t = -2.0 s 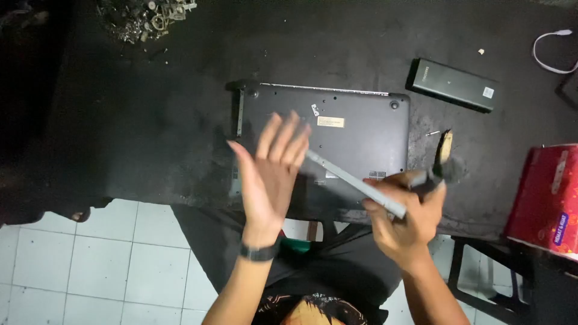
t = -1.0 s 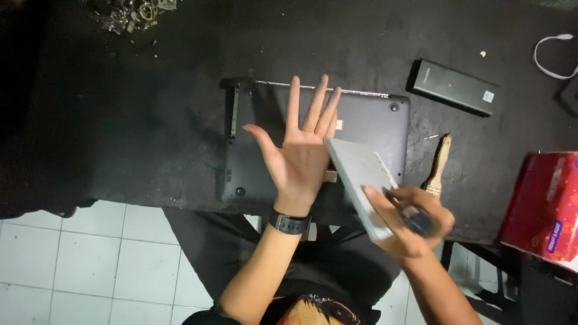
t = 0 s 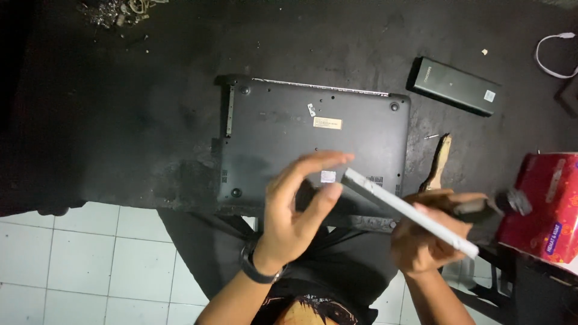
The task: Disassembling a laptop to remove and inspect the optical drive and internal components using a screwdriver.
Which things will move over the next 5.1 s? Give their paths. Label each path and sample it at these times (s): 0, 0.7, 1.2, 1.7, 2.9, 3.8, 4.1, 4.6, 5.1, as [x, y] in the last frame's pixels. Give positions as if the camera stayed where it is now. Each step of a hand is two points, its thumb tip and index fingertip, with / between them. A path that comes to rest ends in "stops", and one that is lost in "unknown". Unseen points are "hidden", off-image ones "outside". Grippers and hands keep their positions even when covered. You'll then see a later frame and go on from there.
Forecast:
silver optical drive: [406, 212] [389, 234] [387, 194] [362, 189] [337, 186] [350, 199] [346, 201] [360, 202] [352, 203]
black and white screwdriver: [483, 209] [484, 270] [450, 158] [407, 136] [398, 144] [432, 165] [429, 169] [434, 167] [415, 156]
left hand: [337, 187]/[343, 162] [339, 198]/[334, 195] [356, 216]/[346, 177] [336, 200]/[330, 170] [307, 200]/[302, 160] [333, 222]/[342, 207] [335, 226]/[340, 201] [329, 241]/[319, 233] [359, 262]/[345, 233]
right hand: [451, 240]/[425, 214] [404, 254]/[411, 237] [424, 204]/[410, 209] [398, 171]/[378, 181] [373, 177]/[366, 188] [378, 198]/[381, 168] [388, 191]/[372, 186] [381, 186]/[380, 181] [367, 188]/[369, 185]

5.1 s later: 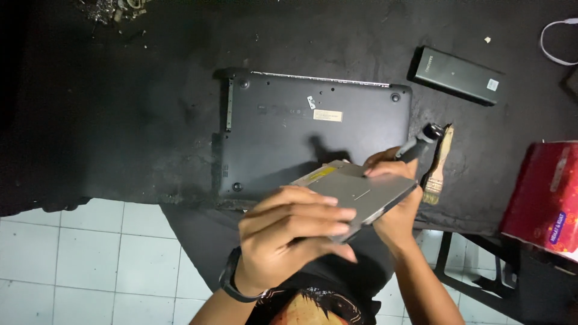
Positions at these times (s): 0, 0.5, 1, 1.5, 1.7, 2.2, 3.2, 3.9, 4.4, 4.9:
silver optical drive: [352, 194] [371, 199] [362, 196] [369, 206] [364, 200] [361, 160] [227, 199] [257, 221] [305, 198] [328, 190]
black and white screwdriver: [415, 146] [387, 141] [443, 171] [459, 191] [452, 181] [428, 154] [383, 105] [348, 75] [389, 85] [384, 159]
small metal bracket: [311, 102] [311, 102] [311, 102] [311, 102] [311, 102] [311, 102] [311, 102] [312, 102] [334, 124] [335, 194]
left hand: [358, 252]/[344, 222] [354, 223]/[353, 214] [319, 213]/[319, 212] [314, 219]/[310, 225] [311, 205]/[304, 204] [341, 217]/[310, 158] [187, 210]/[202, 183] [235, 207]/[237, 211] [301, 211]/[301, 195] [323, 199]/[327, 180]
right hand: [368, 179]/[370, 176] [366, 177]/[364, 175] [382, 193]/[386, 188] [391, 211]/[395, 198] [388, 197]/[393, 193] [378, 185]/[379, 174] [348, 128]/[349, 116] [316, 105]/[323, 98] [335, 123]/[341, 121] [346, 201]/[349, 187]

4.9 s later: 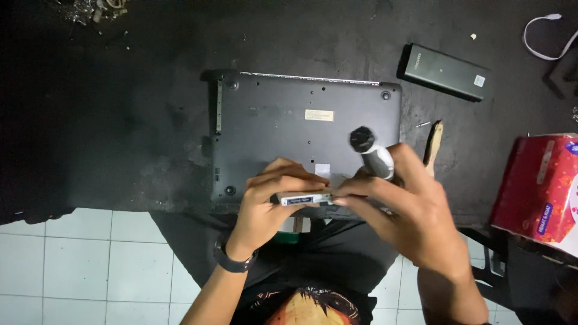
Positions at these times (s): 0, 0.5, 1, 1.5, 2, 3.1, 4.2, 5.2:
black and white screwdriver: [377, 160] [363, 158] [361, 161] [383, 157] [371, 170] [371, 177] [380, 212] [375, 205]
small metal bracket: [329, 198] [313, 188] [313, 190] [314, 192] [321, 192] [312, 190] [329, 221] [320, 212]
left hand: [316, 202]/[320, 183] [315, 198]/[314, 181] [321, 201]/[316, 188] [322, 203]/[316, 190] [319, 207]/[315, 192] [324, 206]/[317, 188] [327, 245]/[311, 232] [322, 225]/[316, 210]
right hand: [339, 204]/[342, 190] [330, 194]/[331, 178] [330, 193]/[330, 183] [347, 193]/[347, 181] [339, 206]/[335, 186] [339, 193]/[335, 188] [344, 243]/[344, 233] [350, 227]/[358, 218]

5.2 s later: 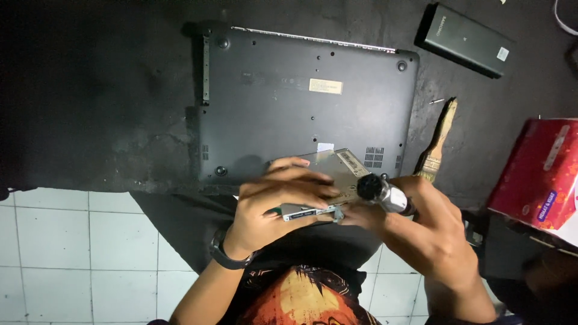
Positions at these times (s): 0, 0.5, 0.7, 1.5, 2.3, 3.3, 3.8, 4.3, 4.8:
silver optical drive: [321, 185] [323, 184] [322, 184] [325, 180] [324, 184] [325, 173] stops
black and white screwdriver: [388, 197] [387, 205] [396, 196] [392, 205] [391, 232] [388, 184] [397, 168] [430, 45] outside
small metal bracket: [336, 213] [335, 206] [334, 205] [332, 205] [333, 222] [332, 197] [331, 186] [329, 195] [329, 193]
left hand: [328, 217]/[324, 202] [331, 218]/[328, 202] [330, 214]/[327, 200] [328, 212]/[323, 197] [325, 227]/[323, 217] [325, 204]/[328, 190] [322, 192]/[321, 178] [326, 201]/[324, 190] [322, 199]/[322, 189]
right hand: [359, 219]/[369, 211] [339, 214]/[378, 216] [349, 219]/[381, 203] [348, 212]/[372, 208] [346, 223]/[370, 215] [346, 203]/[376, 195] [350, 211]/[357, 180] [390, 59]/outside [391, 7]/outside

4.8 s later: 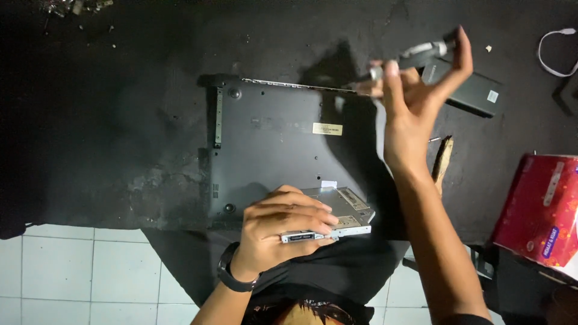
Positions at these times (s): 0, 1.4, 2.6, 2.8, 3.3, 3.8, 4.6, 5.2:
black and white screwdriver: [408, 60] [408, 16] [419, 198] [422, 204] [433, 225] [426, 226] [426, 260] [423, 255]
small metal bracket: [334, 235] [331, 227] [333, 225] [334, 224] [334, 224] [332, 224] [333, 225] [338, 219]
left hand: [328, 240]/[328, 231] [326, 233]/[327, 224] [325, 233]/[327, 216] [323, 233]/[326, 216] [325, 230]/[324, 216] [324, 230]/[325, 215] [327, 233]/[325, 218] [329, 228]/[332, 221]
right hand: [385, 65]/[459, 35] [382, 18]/outside [401, 206]/[480, 171] [401, 205]/[488, 177] [408, 219]/[512, 235] [410, 229]/[512, 229] [393, 244]/[384, 235] [390, 248]/[386, 230]

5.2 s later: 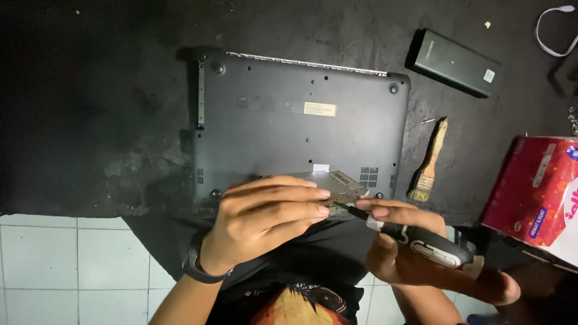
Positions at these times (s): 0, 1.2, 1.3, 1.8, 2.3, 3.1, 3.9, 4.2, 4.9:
black and white screwdriver: [418, 241] [421, 197] [422, 198] [422, 201] [418, 200] [419, 198] [419, 197] [420, 204] [448, 150]
small metal bracket: [331, 206] [333, 192] [334, 192] [336, 186] [333, 187] [335, 187] [331, 186] [330, 190] [342, 168]
left hand: [322, 215]/[326, 208] [331, 203]/[323, 196] [333, 208]/[319, 191] [328, 184]/[320, 178] [323, 186]/[324, 180] [326, 188]/[326, 182] [328, 196]/[328, 180] [337, 203]/[325, 182] [328, 225]/[319, 210]
right hand: [385, 235]/[381, 215] [402, 195]/[510, 209] [402, 191]/[504, 202] [397, 195]/[512, 218] [393, 194]/[507, 210] [393, 190]/[508, 214] [403, 197]/[505, 212] [398, 199]/[510, 220] [447, 143]/[525, 110]

